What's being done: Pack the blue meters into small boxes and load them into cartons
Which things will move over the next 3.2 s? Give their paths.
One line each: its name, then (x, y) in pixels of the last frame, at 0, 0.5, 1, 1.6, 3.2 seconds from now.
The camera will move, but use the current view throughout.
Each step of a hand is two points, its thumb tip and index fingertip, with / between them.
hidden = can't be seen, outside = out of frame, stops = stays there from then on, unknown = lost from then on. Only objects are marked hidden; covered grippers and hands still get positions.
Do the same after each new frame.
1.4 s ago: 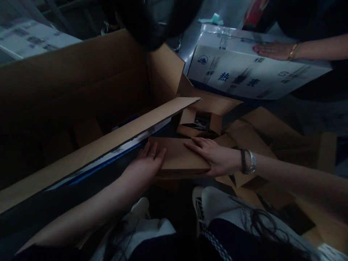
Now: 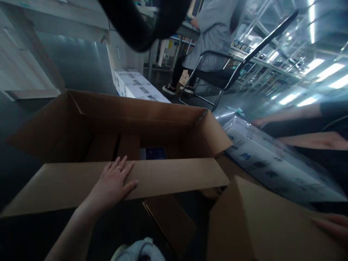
small brown cardboard box: hidden (170, 132) (146, 152) (148, 145) (148, 145)
left hand: (135, 178)/(132, 159) (138, 183)/(136, 164) (139, 182)/(139, 162) (142, 176)/(139, 159) (139, 178)/(138, 161)

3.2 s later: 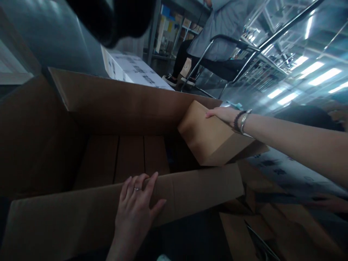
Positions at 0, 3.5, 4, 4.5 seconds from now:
small brown cardboard box: hidden hidden (219, 145) (187, 154)
left hand: (157, 198)/(156, 176) (199, 150)/(200, 148) (185, 152)/(191, 141) (180, 153)/(183, 152)

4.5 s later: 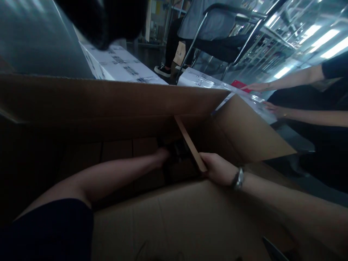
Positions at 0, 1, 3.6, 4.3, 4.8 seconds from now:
small brown cardboard box: (182, 156) (193, 157) hidden hidden hidden
left hand: (174, 155)/(177, 154) (185, 159)/(179, 150) (290, 260)/outside outside outside
right hand: (202, 172)/(197, 167) (190, 137)/(194, 125) outside outside outside

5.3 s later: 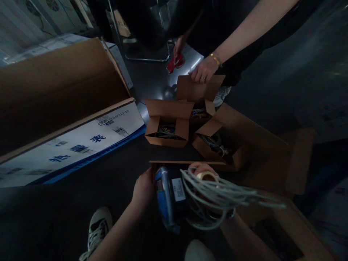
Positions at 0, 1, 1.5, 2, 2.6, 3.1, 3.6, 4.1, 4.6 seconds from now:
blue meter with brass fitting and cable: (185, 196) (178, 178) (176, 178) (174, 174) hidden hidden hidden hidden hidden
small brown cardboard box: (179, 181) (181, 177) (178, 175) (177, 171) (180, 178) (176, 171) (171, 174) hidden hidden
left hand: (156, 175)/(158, 174) (157, 174)/(158, 167) (165, 176)/(171, 165) (151, 166)/(143, 155) (163, 183)/(166, 166) (171, 192)/(180, 168) (161, 203)/(173, 181) (108, 99)/(108, 87) (107, 103)/(108, 98)
right hand: (202, 185)/(191, 179) (196, 172)/(189, 168) (191, 175)/(189, 175) (204, 175)/(209, 160) (200, 188)/(194, 167) (194, 196)/(182, 163) (190, 199)/(176, 161) unknown

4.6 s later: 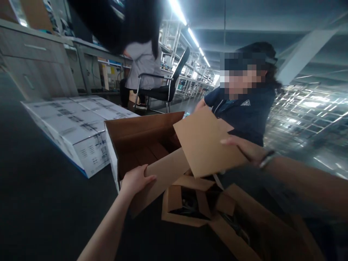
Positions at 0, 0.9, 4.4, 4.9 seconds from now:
blue meter with brass fitting and cable: (189, 205) (189, 205) hidden (192, 236)

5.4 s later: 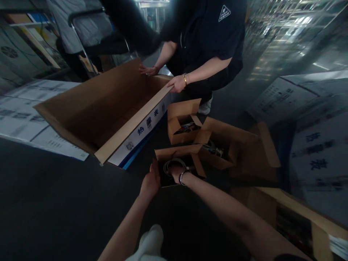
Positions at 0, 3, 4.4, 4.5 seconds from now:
small brown cardboard box: (177, 167) (136, 101) hidden hidden
blue meter with brass fitting and cable: (174, 169) (144, 103) hidden hidden
small brown cardboard box: (184, 125) (171, 130) (155, 172) (153, 173)
blue meter with brass fitting and cable: (188, 127) (188, 127) (199, 156) (195, 156)
right hand: (173, 174)/(170, 172) (172, 150)/(171, 152) (186, 154)/(175, 160) (186, 155)/(178, 157)

